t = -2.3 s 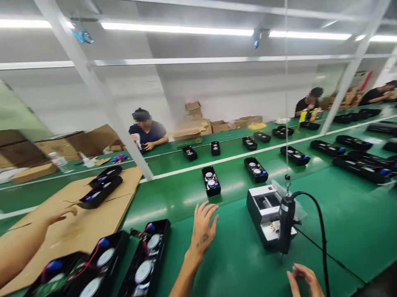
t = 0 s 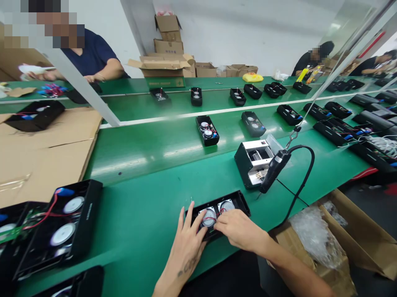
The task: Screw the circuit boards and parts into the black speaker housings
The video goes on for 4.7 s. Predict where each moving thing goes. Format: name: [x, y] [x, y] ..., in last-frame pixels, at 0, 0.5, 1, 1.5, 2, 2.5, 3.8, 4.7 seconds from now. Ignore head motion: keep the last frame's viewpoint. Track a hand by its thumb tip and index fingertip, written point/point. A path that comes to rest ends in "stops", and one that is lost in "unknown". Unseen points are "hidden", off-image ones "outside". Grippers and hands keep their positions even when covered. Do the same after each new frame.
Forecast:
black speaker housing: [217, 215] [219, 215] [219, 205] [215, 205] [216, 205] [218, 206] [218, 205] [220, 212]
left hand: [202, 236]/[209, 226] [206, 236]/[212, 226] [208, 227]/[203, 222] [207, 222]/[198, 219] [206, 224]/[197, 218] [211, 224]/[202, 220] [211, 222]/[203, 218] [211, 229]/[211, 229]
right hand: [225, 230]/[218, 232] [222, 235]/[217, 235] [218, 220]/[209, 212] [215, 215]/[205, 207] [214, 213]/[209, 210] [215, 218]/[208, 212] [215, 217]/[207, 209] [232, 204]/[229, 193]

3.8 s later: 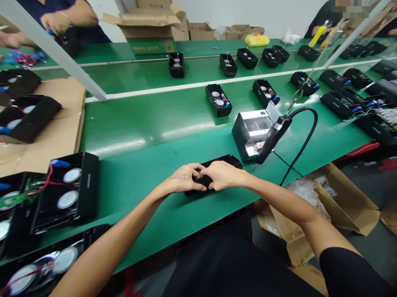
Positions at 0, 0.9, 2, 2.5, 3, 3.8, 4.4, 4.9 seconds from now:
black hanging electric screwdriver: [273, 139] [273, 139] [278, 125] [260, 148] [238, 178] [304, 143] [299, 127] [283, 133]
left hand: [205, 190]/[197, 187] [205, 196]/[206, 196] [209, 190]/[209, 193] [214, 191]/[215, 190] [212, 190]/[218, 186] [207, 193]/[207, 195] [221, 188]/[222, 185] [221, 188]/[223, 184]
right hand: [209, 186]/[201, 179] [225, 172]/[222, 162] [259, 130]/[266, 130] unknown

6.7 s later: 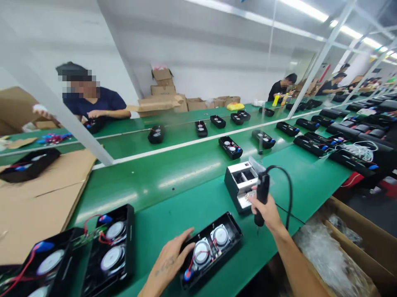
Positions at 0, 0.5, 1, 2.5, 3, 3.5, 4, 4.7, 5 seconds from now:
black speaker housing: [112, 250] [112, 250] [112, 250] [206, 254] [206, 249] [206, 250] [206, 250] [205, 239] [205, 239]

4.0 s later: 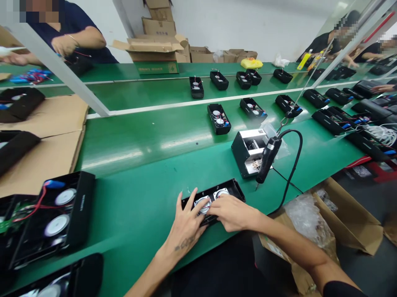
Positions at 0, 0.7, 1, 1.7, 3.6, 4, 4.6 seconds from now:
black speaker housing: [212, 203] [212, 201] [213, 197] [223, 198] [216, 196] [217, 197] [218, 203]
black hanging electric screwdriver: [268, 159] [268, 159] [268, 159] [273, 169] [232, 208] [249, 198] [282, 146]
left hand: [207, 223]/[210, 211] [206, 208]/[196, 207] [206, 209]/[200, 207] [206, 218]/[204, 219] [212, 212]/[219, 202] [210, 213]/[213, 210] [225, 213]/[221, 206]
right hand: [218, 217]/[209, 218] [209, 204]/[200, 197] [207, 206]/[198, 200] [259, 168]/[264, 164] [203, 218]/[209, 211] [222, 200]/[228, 189] [264, 148]/[271, 146]

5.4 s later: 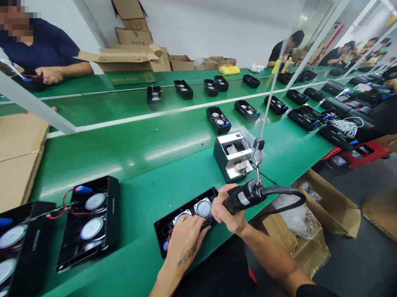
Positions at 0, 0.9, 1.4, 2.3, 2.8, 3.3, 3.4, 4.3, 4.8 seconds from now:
black speaker housing: [191, 219] [183, 222] [185, 208] [175, 128] stops
black speaker housing: [91, 222] [91, 222] [91, 222] [64, 229] [147, 232] [195, 217] [196, 214] stops
black hanging electric screwdriver: [242, 198] [234, 206] [249, 163] stops
left hand: [208, 224]/[206, 225] [202, 226]/[203, 222] [171, 192]/[174, 190] [121, 229]/[112, 219] [184, 223]/[186, 217] [171, 236]/[169, 226] [176, 236]/[174, 227] [191, 236]/[193, 225] [190, 232]/[195, 225]
right hand: [215, 206]/[221, 193] [218, 206]/[222, 196] [246, 180]/[254, 173] [228, 201]/[228, 197] [189, 235]/[196, 207] [232, 217]/[231, 206] [220, 235]/[221, 226] [199, 229]/[199, 230] [200, 226]/[199, 231]

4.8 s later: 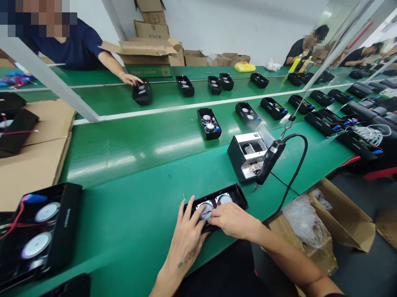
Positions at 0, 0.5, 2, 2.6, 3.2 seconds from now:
black speaker housing: [216, 208] [216, 208] [220, 202] [223, 205] [228, 203]
black hanging electric screwdriver: [270, 162] [270, 162] [270, 162] [277, 170] [274, 155]
left hand: [203, 226]/[209, 219] [204, 227]/[210, 221] [208, 218]/[204, 215] [207, 227]/[205, 224] [209, 218]/[209, 221]
right hand: [214, 221]/[212, 226] [216, 220]/[212, 226] [214, 206]/[206, 196] [263, 170]/[266, 168] [254, 163]/[261, 163]

